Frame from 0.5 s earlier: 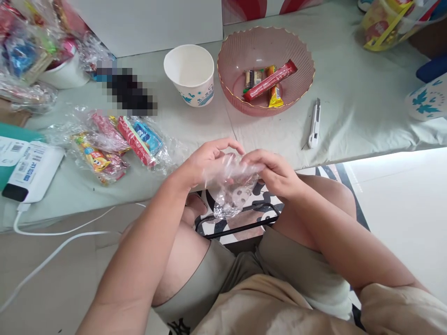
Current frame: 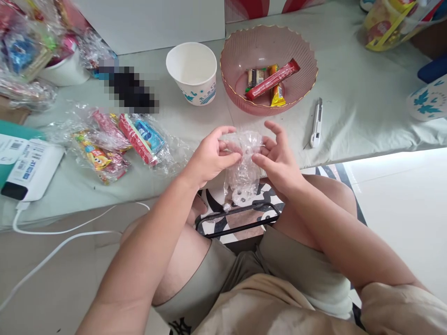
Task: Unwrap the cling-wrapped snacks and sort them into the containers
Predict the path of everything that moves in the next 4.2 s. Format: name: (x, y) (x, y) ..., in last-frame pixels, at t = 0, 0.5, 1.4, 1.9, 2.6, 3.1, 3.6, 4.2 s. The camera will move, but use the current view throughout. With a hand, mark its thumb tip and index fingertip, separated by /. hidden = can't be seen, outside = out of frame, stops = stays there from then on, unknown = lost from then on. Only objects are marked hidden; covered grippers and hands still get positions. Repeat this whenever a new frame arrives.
cling-wrapped bundle of red and blue snacks: (143, 139) (143, 139) (143, 139) (143, 139) (143, 139) (138, 140) (218, 140) (214, 142)
left hand: (245, 160)/(236, 131) (245, 157)/(245, 150) (211, 123)/(207, 131) (218, 128)/(207, 141) (231, 205)/(219, 200) (224, 216)/(211, 209) (165, 118)/(163, 123) (212, 118)/(208, 122)
right hand: (245, 160)/(255, 130) (252, 154)/(250, 152) unknown

